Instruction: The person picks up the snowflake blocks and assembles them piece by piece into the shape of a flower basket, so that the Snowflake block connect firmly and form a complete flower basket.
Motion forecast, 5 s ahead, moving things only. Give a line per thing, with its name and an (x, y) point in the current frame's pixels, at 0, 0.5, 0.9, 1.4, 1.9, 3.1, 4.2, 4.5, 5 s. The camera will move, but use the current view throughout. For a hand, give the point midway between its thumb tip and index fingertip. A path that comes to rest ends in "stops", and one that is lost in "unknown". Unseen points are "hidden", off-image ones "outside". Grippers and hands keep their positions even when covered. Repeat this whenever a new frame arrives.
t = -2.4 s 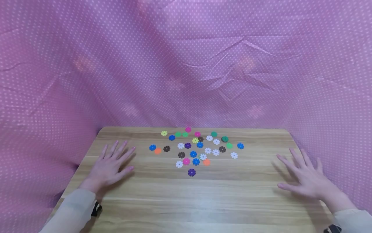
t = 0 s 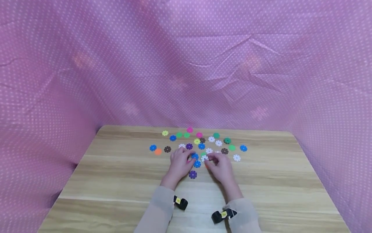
blue snowflake block: (195, 157) (194, 153) (197, 153) (199, 155) (201, 157) (205, 154) (205, 153) stops
blue snowflake block: (197, 164) (197, 164) (197, 164) (197, 164) (197, 164) (197, 164) (198, 155) (197, 155) (201, 156)

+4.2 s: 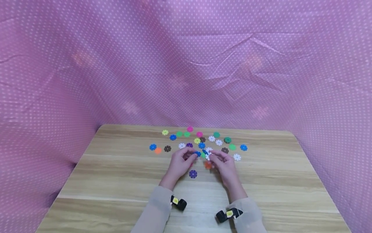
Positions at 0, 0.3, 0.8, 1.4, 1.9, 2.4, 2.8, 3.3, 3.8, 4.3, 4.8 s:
pink snowflake block: (189, 164) (189, 164) (189, 164) (189, 164) (189, 164) (189, 164) (189, 164) (188, 164) (185, 158) (195, 154) (198, 155)
left hand: (194, 153) (194, 154) (198, 157) (198, 157) (199, 158) (195, 157) (187, 161) (188, 164) (186, 161) (193, 154) (195, 155)

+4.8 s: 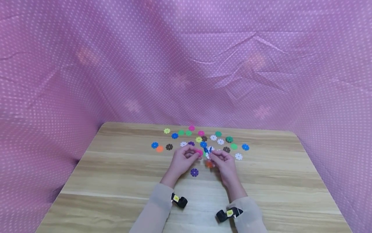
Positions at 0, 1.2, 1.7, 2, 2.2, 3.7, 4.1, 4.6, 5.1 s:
white snowflake block: hidden hidden hidden hidden hidden (182, 154) (193, 149) (197, 152) (196, 152)
left hand: (197, 153) (200, 156) (199, 154) (197, 153) (196, 151) (183, 155) (190, 150) (193, 151) (193, 151)

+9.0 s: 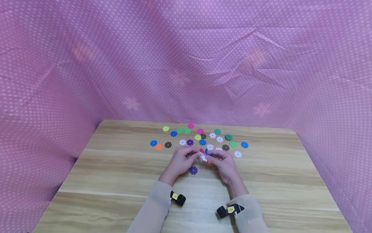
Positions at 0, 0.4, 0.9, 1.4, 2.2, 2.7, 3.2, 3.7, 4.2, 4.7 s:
pink snowflake block: (202, 151) (199, 149) (206, 149) (211, 148) (208, 149) (207, 151) (207, 151) (209, 148) stops
white snowflake block: (201, 154) (197, 151) (203, 149) (208, 147) (205, 148) (203, 150) (203, 150) (205, 148) stops
purple snowflake block: (193, 170) (193, 170) (193, 170) (192, 164) (196, 150) (198, 152) (199, 153) (200, 150) stops
brown snowflake block: hidden hidden hidden hidden hidden hidden hidden (187, 154) (186, 154) (194, 151)
left hand: (198, 154) (193, 150) (193, 157) (191, 165) (193, 149) (196, 152) (197, 153) (182, 148) (185, 154) (190, 152)

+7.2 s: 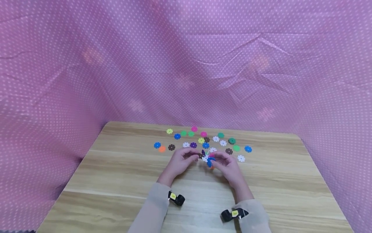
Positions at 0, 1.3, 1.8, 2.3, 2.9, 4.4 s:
brown snowflake block: (200, 156) (203, 152) stops
orange snowflake block: (162, 149) (166, 150) (189, 148) (201, 151) stops
left hand: (197, 155) (165, 150) (184, 147) (198, 152) (199, 155) (185, 148)

